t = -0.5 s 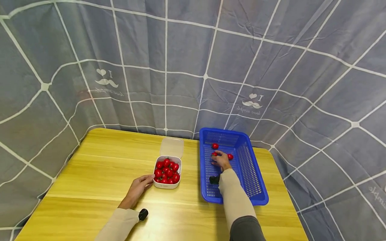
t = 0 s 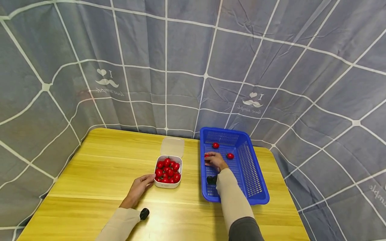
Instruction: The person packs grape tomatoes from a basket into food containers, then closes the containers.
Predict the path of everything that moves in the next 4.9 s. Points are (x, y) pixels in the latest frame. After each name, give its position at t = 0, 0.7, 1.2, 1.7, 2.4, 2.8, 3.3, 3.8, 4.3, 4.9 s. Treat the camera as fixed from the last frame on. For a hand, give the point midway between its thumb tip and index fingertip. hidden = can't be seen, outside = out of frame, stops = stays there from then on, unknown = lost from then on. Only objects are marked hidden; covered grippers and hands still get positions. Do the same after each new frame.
red grape tomato: (206, 156) (208, 155) (208, 154) (190, 152) (173, 164) (173, 164) hidden hidden hidden hidden
right hand: (203, 158) (204, 154) (204, 150) (185, 152) (170, 160) (180, 152) (207, 145) (222, 149) (223, 156) (220, 159)

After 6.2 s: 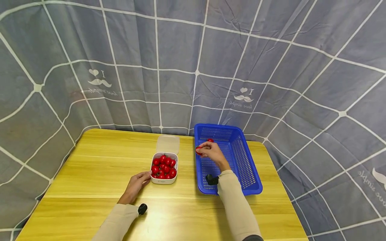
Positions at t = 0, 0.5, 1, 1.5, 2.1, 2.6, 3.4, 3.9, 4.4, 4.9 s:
red grape tomato: (198, 151) (183, 157) (172, 166) (169, 169) hidden hidden hidden hidden hidden hidden
red grape tomato: (210, 141) (210, 141) (210, 141) (210, 141) (210, 141) (210, 141) (201, 145) (201, 148) stops
right hand: (195, 150) (180, 156) (168, 165) (166, 169) (186, 151) (207, 143) (200, 146) stops

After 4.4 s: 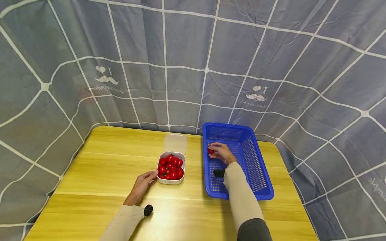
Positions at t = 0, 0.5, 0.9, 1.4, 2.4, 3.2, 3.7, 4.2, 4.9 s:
red grape tomato: (210, 151) (212, 150) (206, 152) (185, 157) (170, 166) hidden hidden hidden hidden
left hand: (155, 172) (155, 172) (155, 172) (155, 172) (155, 172) (155, 171) (154, 157) (159, 146) (161, 143)
right hand: (208, 147) (209, 146) (202, 147) (181, 153) (167, 162) (176, 155) (182, 145) stops

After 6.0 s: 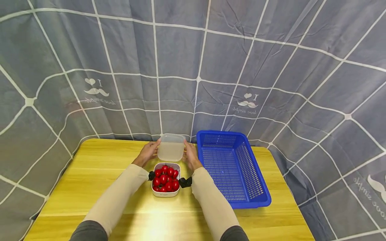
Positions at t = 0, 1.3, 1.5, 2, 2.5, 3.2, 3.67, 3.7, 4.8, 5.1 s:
translucent plastic container lid: (171, 148) (166, 163) (165, 167) (164, 175) (165, 179) stops
left hand: (157, 142) (154, 155) (155, 160) (155, 169) (157, 174) stops
right hand: (182, 142) (176, 159) (173, 164) (167, 180) (167, 185) (168, 178) stops

